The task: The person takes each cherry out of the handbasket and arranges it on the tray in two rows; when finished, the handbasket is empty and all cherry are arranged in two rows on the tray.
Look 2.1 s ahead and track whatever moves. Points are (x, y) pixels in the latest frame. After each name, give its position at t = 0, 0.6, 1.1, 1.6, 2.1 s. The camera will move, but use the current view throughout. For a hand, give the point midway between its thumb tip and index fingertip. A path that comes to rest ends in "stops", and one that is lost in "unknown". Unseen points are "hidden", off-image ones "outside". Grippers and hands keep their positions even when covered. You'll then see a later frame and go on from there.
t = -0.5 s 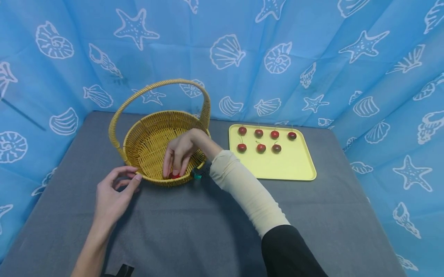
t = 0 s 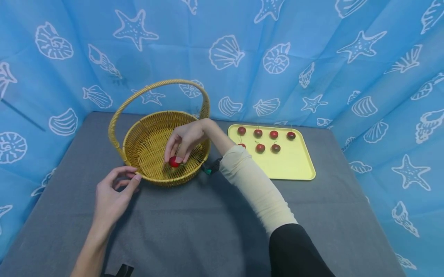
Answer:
red cherry: (174, 162) (211, 141) (257, 132) (280, 138) (290, 147)
left hand: (143, 172) (143, 173) (143, 172) (143, 173) (135, 175)
right hand: (176, 161) (215, 141) (260, 133) (284, 137) (294, 147)

